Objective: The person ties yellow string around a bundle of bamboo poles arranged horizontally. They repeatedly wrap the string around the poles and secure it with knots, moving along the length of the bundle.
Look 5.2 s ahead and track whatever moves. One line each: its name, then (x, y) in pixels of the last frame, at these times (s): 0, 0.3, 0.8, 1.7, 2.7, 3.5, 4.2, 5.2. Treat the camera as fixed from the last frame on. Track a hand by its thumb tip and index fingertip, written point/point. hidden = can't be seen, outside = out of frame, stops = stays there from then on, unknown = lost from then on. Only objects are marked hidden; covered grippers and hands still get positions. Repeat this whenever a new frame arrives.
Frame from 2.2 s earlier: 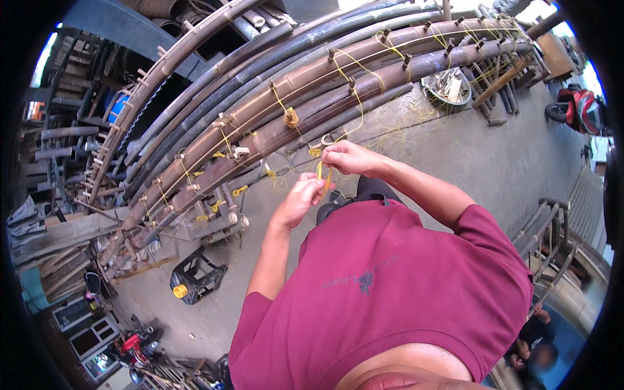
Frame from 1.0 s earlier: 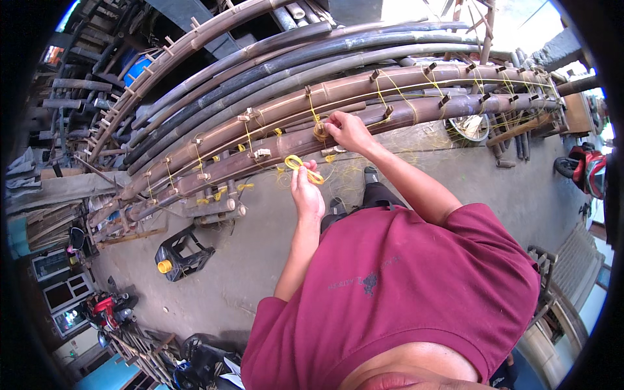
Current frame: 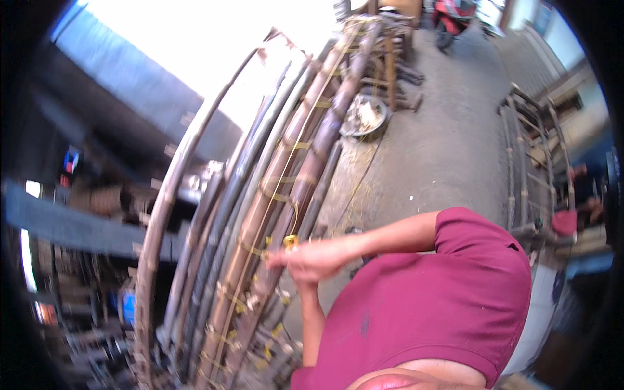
yellow string: (291, 242) (312, 224) (320, 219) (314, 229) hidden hidden hidden hidden
yellow string: (261, 248) (261, 248) (261, 248) (261, 248) (281, 196) (277, 190) (305, 214) (308, 221)
left hand: (304, 253)/(302, 246) (314, 235)/(319, 231) (316, 234)/(323, 241) (328, 226)/(333, 230) (276, 207)/(271, 205) (282, 219)/(286, 215) (328, 226)/(327, 219) (311, 217)/(307, 206)
right hand: (293, 271)/(272, 258) (313, 228)/(313, 232) (323, 227)/(315, 246) (317, 218)/(319, 225) (297, 213)/(294, 208) (293, 186)/(296, 187) (349, 233)/(357, 239) (335, 215)/(339, 223)

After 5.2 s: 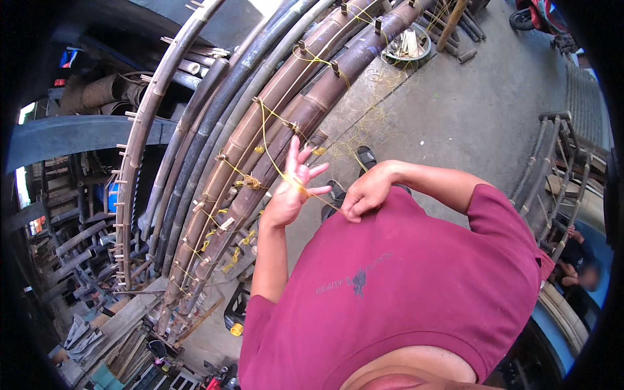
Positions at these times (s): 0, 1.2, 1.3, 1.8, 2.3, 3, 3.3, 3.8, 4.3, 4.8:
yellow string: (297, 185) (286, 200) (267, 194) (276, 228) (268, 220) (253, 210) (257, 209) (243, 214) (234, 178) (301, 118)
left hand: (304, 166)/(305, 143) (287, 172)/(314, 158) (271, 170)/(277, 148) (277, 194)/(304, 195) (277, 215)/(288, 216) (265, 201)/(267, 193) (260, 199)/(262, 194) (248, 203)/(253, 196) (255, 163)/(259, 162) (300, 135)/(308, 139)
right hand: (334, 167)/(336, 175) (288, 158)/(292, 155) (286, 175)/(287, 168) (290, 200)/(283, 203) (277, 198)/(265, 192) (272, 201)/(276, 196) (260, 176)/(262, 170) (253, 185)/(254, 179) (257, 214)/(226, 204) (311, 92)/(292, 126)

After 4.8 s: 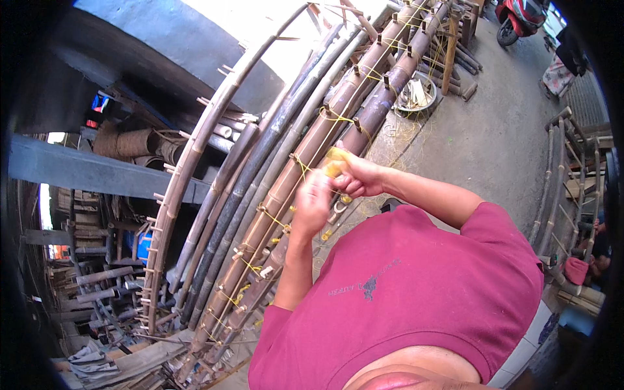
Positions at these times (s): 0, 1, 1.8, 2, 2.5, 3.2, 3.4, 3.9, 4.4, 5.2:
yellow string: (334, 162) (372, 155) hidden hidden hidden hidden hidden hidden hidden hidden
yellow string: (339, 118) (339, 118) (336, 129) (338, 129) (326, 118) (346, 112) (374, 154) (376, 173) (372, 168) (368, 200)
left hand: (334, 180)/(340, 184) (350, 155)/(353, 167) (327, 141)/(323, 143) (336, 141)/(330, 140) (333, 135)/(328, 132) (340, 121)/(338, 112) (352, 138)/(363, 129) (385, 165)/(401, 169) (378, 176)/(375, 173) (373, 196)/(371, 192)
right hand: (340, 143)/(326, 175) (343, 119)/(335, 140) (360, 141)/(361, 134) (364, 138)/(364, 137) (349, 113)/(351, 119) (365, 131)/(360, 126) (407, 168)/(402, 176) (402, 173)/(405, 179) (399, 166)/(398, 173) (394, 182)/(395, 188)

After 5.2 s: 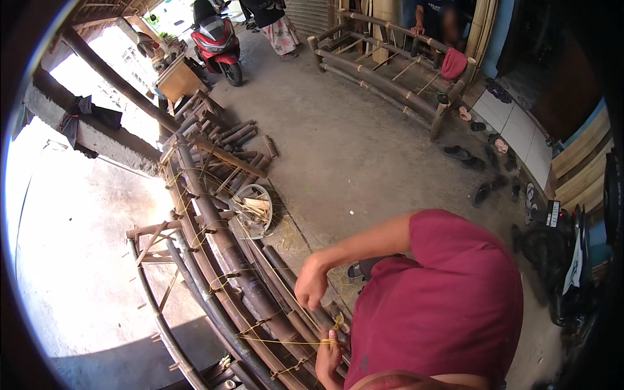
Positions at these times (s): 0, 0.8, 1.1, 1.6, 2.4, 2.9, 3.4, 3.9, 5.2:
yellow string: (325, 342) (297, 350) (294, 352) (304, 357) (310, 373) (316, 368) (328, 370) (305, 371) (307, 375)
left hand: (324, 333)/(322, 326) (284, 341)/(279, 320) (276, 346)/(266, 331) (295, 345)/(292, 326) (298, 367)/(319, 354) (313, 376)/(314, 365) (318, 378)/(316, 369) (306, 368)/(299, 364) (303, 375)/(301, 371)
right hand: (318, 312)/(325, 310) (325, 325)/(334, 326) (327, 331)/(337, 329) (294, 325)/(302, 327) (303, 365)/(306, 365) (301, 364)/(310, 362) (317, 364)/(311, 365) (306, 364)/(306, 355) (294, 363)/(293, 360)

